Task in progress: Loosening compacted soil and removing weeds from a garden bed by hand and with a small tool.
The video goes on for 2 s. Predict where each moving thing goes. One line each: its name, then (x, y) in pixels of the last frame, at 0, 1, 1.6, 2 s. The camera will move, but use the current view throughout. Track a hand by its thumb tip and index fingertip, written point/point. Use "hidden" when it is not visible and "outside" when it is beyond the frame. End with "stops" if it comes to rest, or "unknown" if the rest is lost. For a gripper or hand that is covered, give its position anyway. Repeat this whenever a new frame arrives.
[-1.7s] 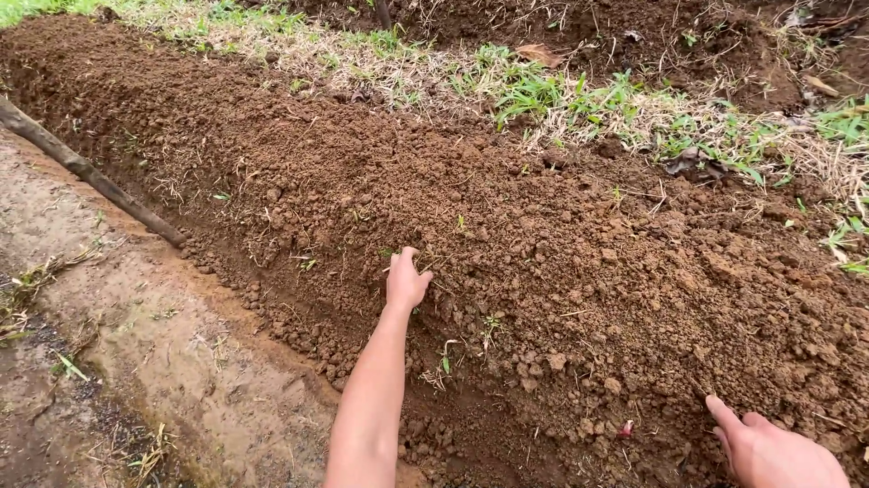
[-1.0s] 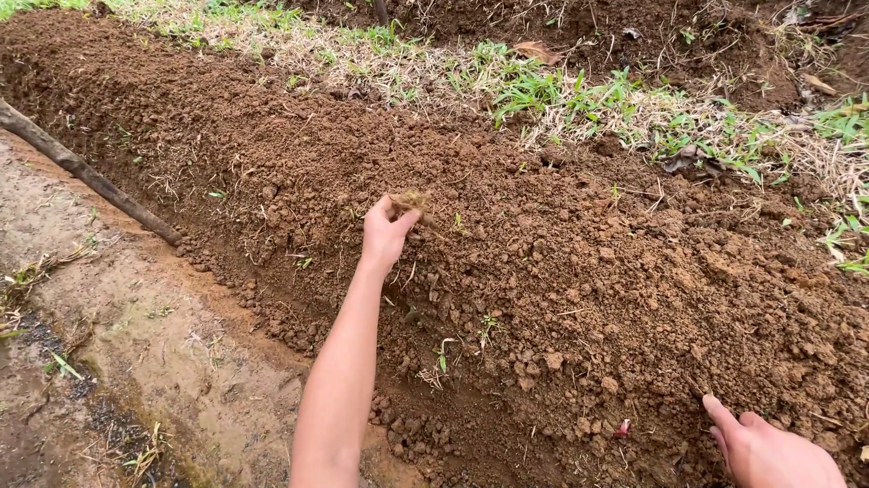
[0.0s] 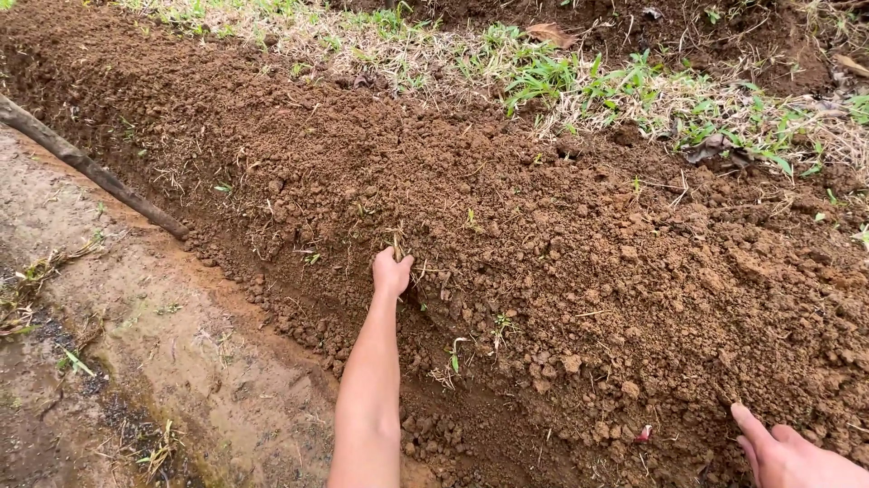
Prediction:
clump of dry weeds and roots: (398, 247) (418, 253) (414, 230) (462, 207)
left hand: (410, 256)/(403, 263) (424, 266)/(420, 263) (416, 243)/(416, 255) (464, 220)/(458, 210)

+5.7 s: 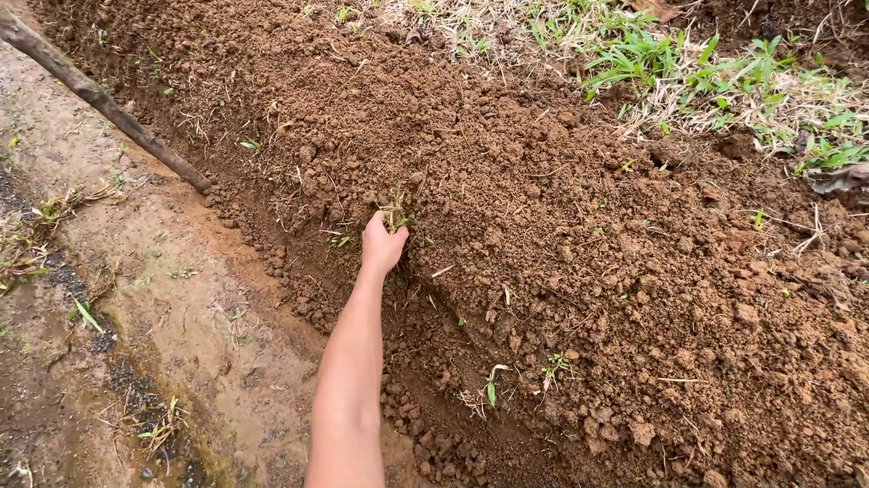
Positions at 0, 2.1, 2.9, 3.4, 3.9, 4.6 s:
clump of dry weeds and roots: (396, 211) (288, 486) stops
bunch of small green weed sprigs: (489, 392) (481, 415) (496, 386) (544, 367) (571, 340) (480, 342)
left hand: (408, 229)/(384, 214) (520, 400)/(509, 377) (499, 402)/(499, 403) (550, 374)/(551, 369) (583, 369)/(575, 363) (489, 361)/(492, 345)

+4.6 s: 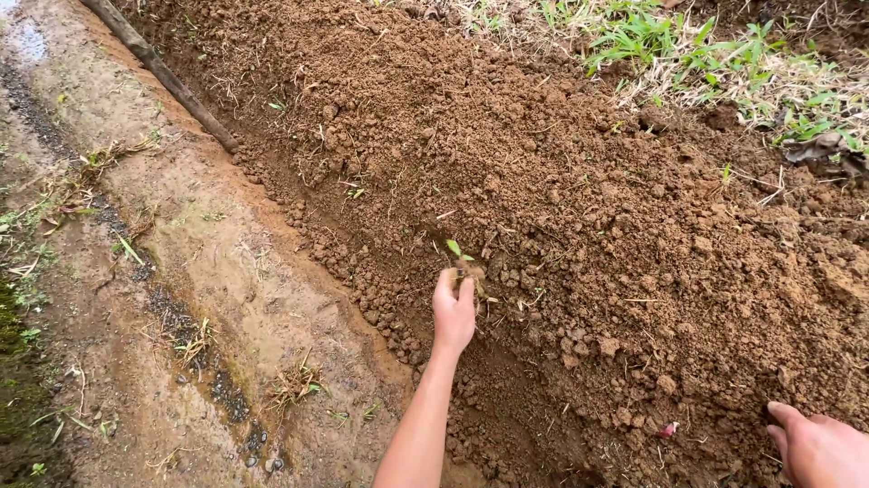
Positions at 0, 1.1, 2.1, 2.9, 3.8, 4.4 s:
bunch of small green weed sprigs: (464, 264) (446, 256) (395, 278) (260, 356) hidden hidden
left hand: (470, 277)/(475, 266) (462, 266)/(443, 265) (399, 287)/(387, 276) (261, 382)/(257, 383) (764, 407)/(823, 333) outside
right hand: (768, 425)/(770, 397) (769, 432)/(774, 407) (763, 437)/(771, 413) (778, 451)/(787, 422) outside outside

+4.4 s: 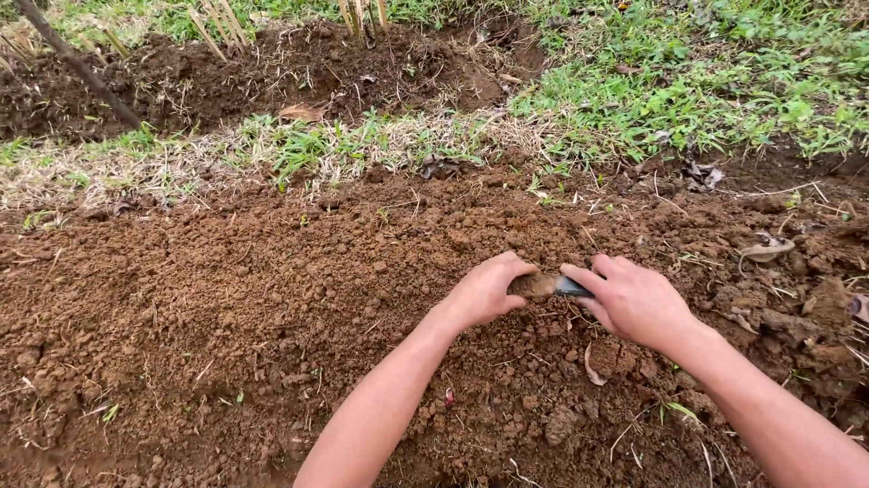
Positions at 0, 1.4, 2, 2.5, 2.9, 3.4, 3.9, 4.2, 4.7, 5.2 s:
small dark-handled garden knife: (553, 285) (525, 286) (514, 287) (521, 275) (516, 282) (509, 250) (521, 257) (520, 259) (520, 263) (520, 250)
left hand: (523, 310)/(536, 276) (490, 293)/(500, 269) (471, 293)/(480, 289) (472, 290)/(489, 271) (465, 288)/(476, 278) (467, 256)/(476, 245) (476, 273)/(492, 249) (483, 278)/(485, 257) (486, 273)/(494, 264) (485, 271)/(484, 244)
right hand: (583, 299)/(570, 277) (532, 302)/(530, 271) (519, 300)/(518, 273) (528, 293)/(528, 268) (526, 298)/(524, 275) (514, 261)/(515, 240) (525, 268)/(527, 249) (526, 273)/(528, 252) (524, 275)/(527, 255) (529, 259)/(531, 275)

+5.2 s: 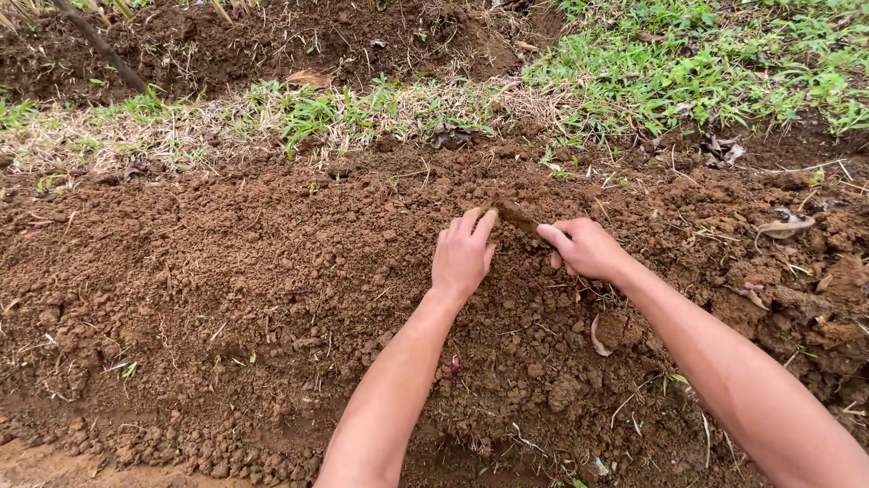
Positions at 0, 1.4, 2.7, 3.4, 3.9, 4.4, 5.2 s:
small dark-handled garden knife: (530, 225) (532, 254) (521, 238) (528, 218) (591, 217) (526, 239) (537, 231)
left hand: (493, 246)/(493, 218) (498, 244)/(504, 236) (495, 238)/(505, 222) (507, 212)/(513, 206) (524, 267)/(510, 225) (520, 296)/(508, 239) (508, 240)/(484, 209)
right hand: (539, 234)/(539, 250) (535, 243)/(540, 270) (523, 236)/(533, 260) (535, 213)/(536, 237) (597, 229)/(607, 218) (527, 243)/(535, 240) (540, 237)/(540, 233)

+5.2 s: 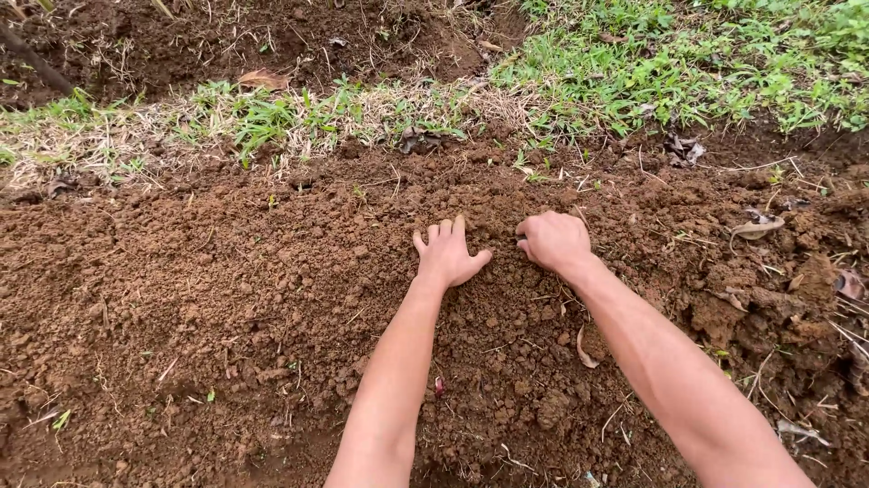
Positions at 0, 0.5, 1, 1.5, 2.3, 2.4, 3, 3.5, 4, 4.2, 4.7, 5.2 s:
small dark-handled garden knife: (517, 241) (524, 221) (510, 222) (470, 230) (478, 228) (475, 214) (492, 240) (620, 254) (614, 271) (638, 272) (626, 295) (664, 288)
left hand: (489, 253)/(462, 220) (481, 278)/(471, 248) (478, 279)/(470, 250) (479, 280)/(470, 252) (461, 280)/(471, 257) (462, 283)/(473, 257) (457, 275)/(461, 253) (477, 291)/(469, 258) (608, 373)/(609, 314) (611, 377)/(626, 331) (560, 265)/(554, 249) (585, 335)/(582, 255)
right hand: (521, 247)/(520, 243) (535, 228)/(533, 225) (522, 227)/(522, 224) (466, 236)/(480, 231) (473, 231)/(480, 231) (475, 213)/(482, 214) (492, 241)/(496, 238) (642, 267)/(635, 254) (619, 280)/(618, 277) (649, 280)/(643, 277) (644, 309)/(637, 300) (686, 307)/(684, 305)

